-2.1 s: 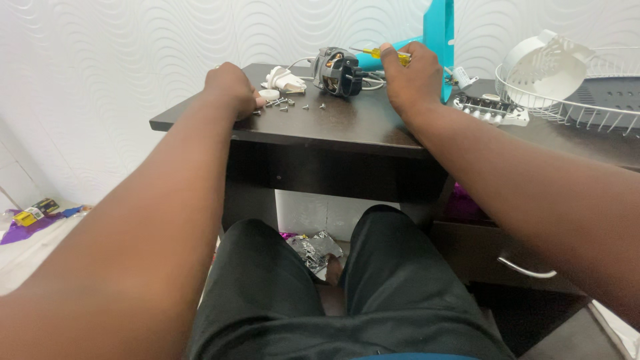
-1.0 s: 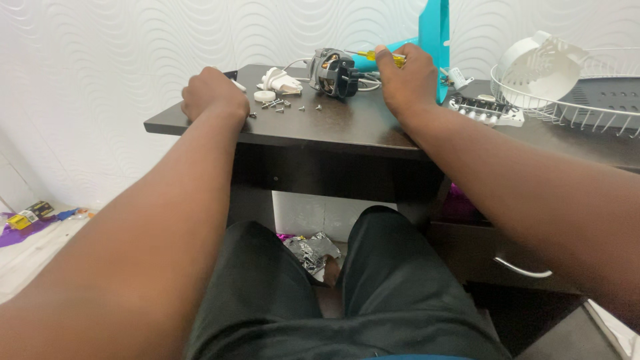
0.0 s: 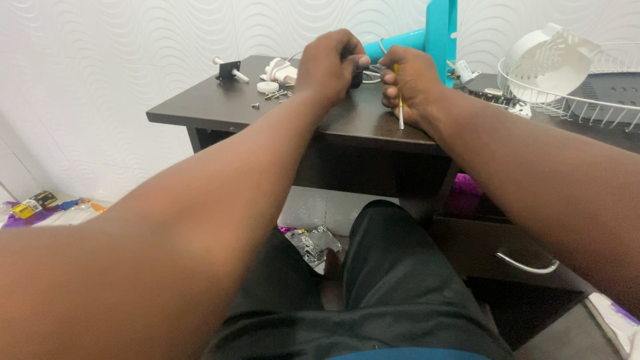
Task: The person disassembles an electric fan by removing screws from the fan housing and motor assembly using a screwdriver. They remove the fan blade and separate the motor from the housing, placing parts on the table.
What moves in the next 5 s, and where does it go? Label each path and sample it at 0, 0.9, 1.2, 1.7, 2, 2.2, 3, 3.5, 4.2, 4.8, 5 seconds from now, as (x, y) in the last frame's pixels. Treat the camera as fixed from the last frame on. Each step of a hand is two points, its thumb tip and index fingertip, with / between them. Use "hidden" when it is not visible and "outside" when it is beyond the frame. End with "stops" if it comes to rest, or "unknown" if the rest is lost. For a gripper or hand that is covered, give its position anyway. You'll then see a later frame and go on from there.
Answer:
metal fan motor with black gearbox: (355, 76) (350, 60) (351, 60) (351, 59) (359, 62) stops
left hand: (363, 60)/(356, 55) (363, 64)/(343, 44) (363, 75)/(340, 54) (370, 79)/(338, 58) (369, 76)/(349, 59) (364, 71)/(349, 59) (361, 67)/(347, 59) (365, 68)/(350, 62) stops
right hand: (383, 55)/(382, 59) (378, 58)/(376, 62) (377, 59)/(378, 61) (377, 59)/(376, 61) (376, 59)/(384, 62) (376, 59)/(386, 61) (377, 61)/(380, 62) (373, 62)/(377, 65) stops

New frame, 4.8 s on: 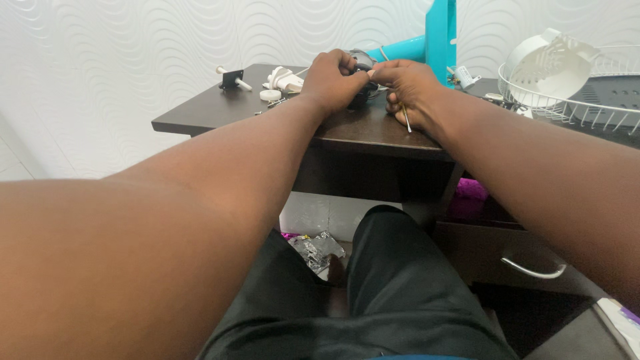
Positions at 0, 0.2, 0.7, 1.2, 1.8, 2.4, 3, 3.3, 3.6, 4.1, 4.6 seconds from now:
yellow-handled screwdriver: (404, 108) (404, 109) (401, 109) (401, 109) (399, 110) (398, 110) (403, 106) (397, 86) (393, 64) (408, 57) (404, 58)
left hand: (367, 77)/(350, 68) (369, 76)/(350, 68) (373, 89)/(351, 66) (373, 90)/(350, 64) (372, 91)/(352, 66) (372, 91)/(351, 66) (368, 82)/(343, 67) (367, 81)/(343, 68) stops
right hand: (372, 71)/(378, 70) (371, 71)/(378, 69) (370, 71)/(379, 68) (370, 68)/(378, 68) (371, 67)/(380, 71) (371, 61)/(383, 70) (406, 63)/(400, 67) (424, 34)/(422, 44) (369, 64)/(397, 37) (389, 47)/(419, 38) (384, 56)/(393, 50)

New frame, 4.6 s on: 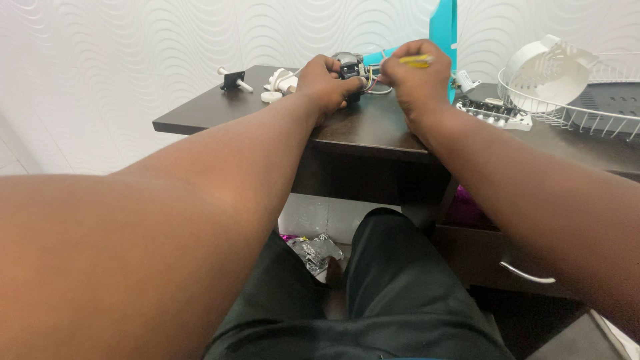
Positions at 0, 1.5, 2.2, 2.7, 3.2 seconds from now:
yellow-handled screwdriver: (404, 62) (376, 74) (384, 65) (381, 64) (378, 74)
right hand: (385, 60)/(394, 53) (364, 77)/(369, 69) (380, 59)/(381, 52) (365, 58)/(382, 63) (368, 68)/(370, 68)

